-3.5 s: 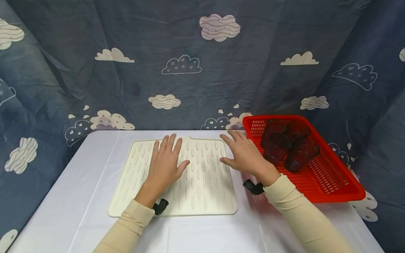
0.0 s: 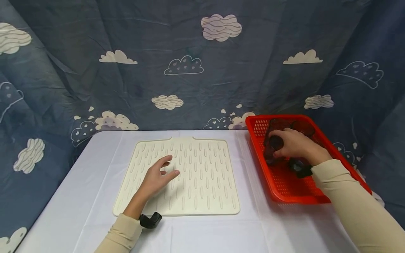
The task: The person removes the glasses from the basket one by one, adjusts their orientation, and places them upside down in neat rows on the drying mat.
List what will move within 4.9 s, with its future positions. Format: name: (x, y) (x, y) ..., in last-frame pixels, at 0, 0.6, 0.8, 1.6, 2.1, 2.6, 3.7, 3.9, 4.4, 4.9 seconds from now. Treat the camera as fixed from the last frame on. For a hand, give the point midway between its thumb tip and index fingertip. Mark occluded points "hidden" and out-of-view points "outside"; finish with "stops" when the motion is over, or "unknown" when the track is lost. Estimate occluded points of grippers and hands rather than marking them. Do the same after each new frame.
smoky blue drinking glass: (274, 150) (276, 135) (277, 132) (266, 116) (239, 117) (211, 130) (184, 153) (182, 155) (178, 161) (177, 163)
right hand: (276, 146) (281, 132) (283, 127) (276, 110) (255, 109) (228, 123) (203, 146) (201, 149) (197, 153) (195, 156)

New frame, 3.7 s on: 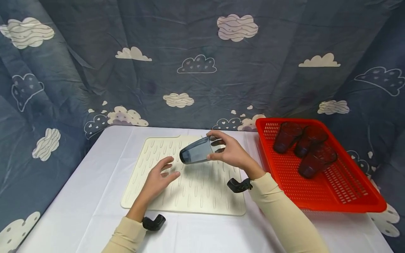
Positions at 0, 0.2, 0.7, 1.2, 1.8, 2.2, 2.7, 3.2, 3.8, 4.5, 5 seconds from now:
smoky blue drinking glass: (199, 150) (197, 152) (191, 157) (190, 160) (189, 160) (189, 157) (190, 152) (188, 148) (183, 143) (173, 139) (157, 135)
left hand: (182, 163) (181, 164) (183, 162) (184, 163) (183, 160) (182, 150) (186, 144) (185, 138) (186, 134) (178, 130) (163, 125)
right hand: (212, 145) (210, 148) (207, 152) (205, 155) (207, 158) (206, 159) (206, 156) (203, 153) (199, 150) (206, 153) (215, 158)

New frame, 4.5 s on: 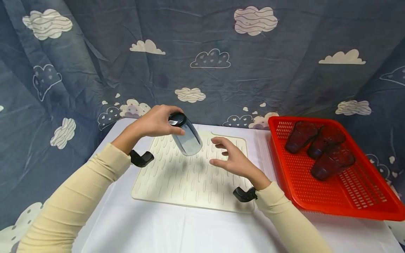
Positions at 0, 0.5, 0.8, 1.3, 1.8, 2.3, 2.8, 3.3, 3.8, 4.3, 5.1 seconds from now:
smoky blue drinking glass: (186, 134) (169, 130) (163, 128) (161, 133) (163, 133) stops
left hand: (190, 125) (175, 120) (169, 119) (167, 122) (169, 124) (171, 125) (171, 125) (172, 125) (173, 118) (189, 125) (213, 146)
right hand: (216, 149) (225, 155) (231, 159) (240, 164) (241, 164) (240, 165) (239, 165) (241, 166) (260, 168) (295, 163) (339, 150)

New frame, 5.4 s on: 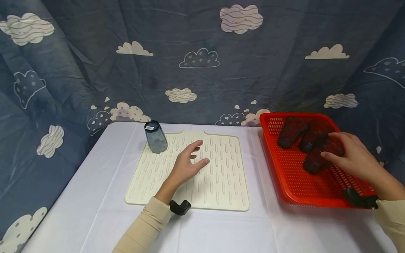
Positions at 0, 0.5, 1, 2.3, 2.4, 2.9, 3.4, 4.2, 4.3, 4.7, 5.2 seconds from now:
smoky blue drinking glass: (323, 155) (321, 156) (321, 156) (314, 156) (314, 157) (315, 154) (321, 138) (293, 124) (286, 123) (260, 123) (228, 132)
left hand: (211, 150) (221, 157) (221, 160) (217, 163) (217, 163) (213, 163) (209, 159) (203, 157) (203, 157) (198, 156) (197, 155)
right hand: (329, 143) (329, 144) (327, 146) (322, 149) (321, 149) (321, 143) (332, 131) (304, 116) (298, 115) (273, 116) (242, 126)

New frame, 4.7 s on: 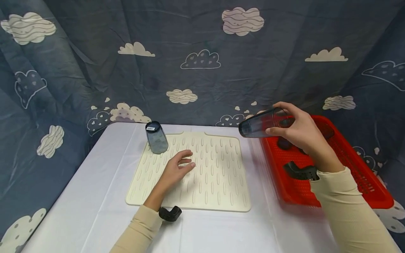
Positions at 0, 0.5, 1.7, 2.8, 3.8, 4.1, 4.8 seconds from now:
smoky blue drinking glass: (264, 124) (232, 132) (207, 149) (204, 156) (204, 149) (202, 148) (205, 139)
left hand: (199, 157) (198, 155) (198, 156) (196, 155) (202, 138) (202, 137) (210, 126)
right hand: (274, 117) (243, 127) (219, 143) (221, 155) (217, 156) (216, 155) (216, 147)

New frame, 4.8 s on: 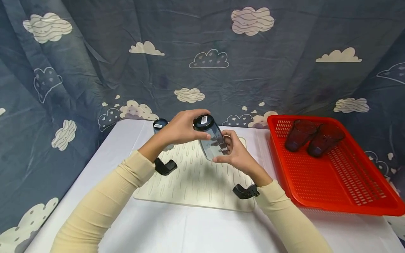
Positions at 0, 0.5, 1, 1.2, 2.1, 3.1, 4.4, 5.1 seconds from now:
smoky blue drinking glass: (211, 138) (204, 129) (196, 130) (194, 133) (194, 136) stops
left hand: (216, 125) (213, 118) (206, 120) (204, 122) (203, 127) (203, 128) (204, 142) (203, 150)
right hand: (222, 146) (229, 141) (235, 145) (238, 148) (260, 156) (290, 154) (314, 134) (304, 125)

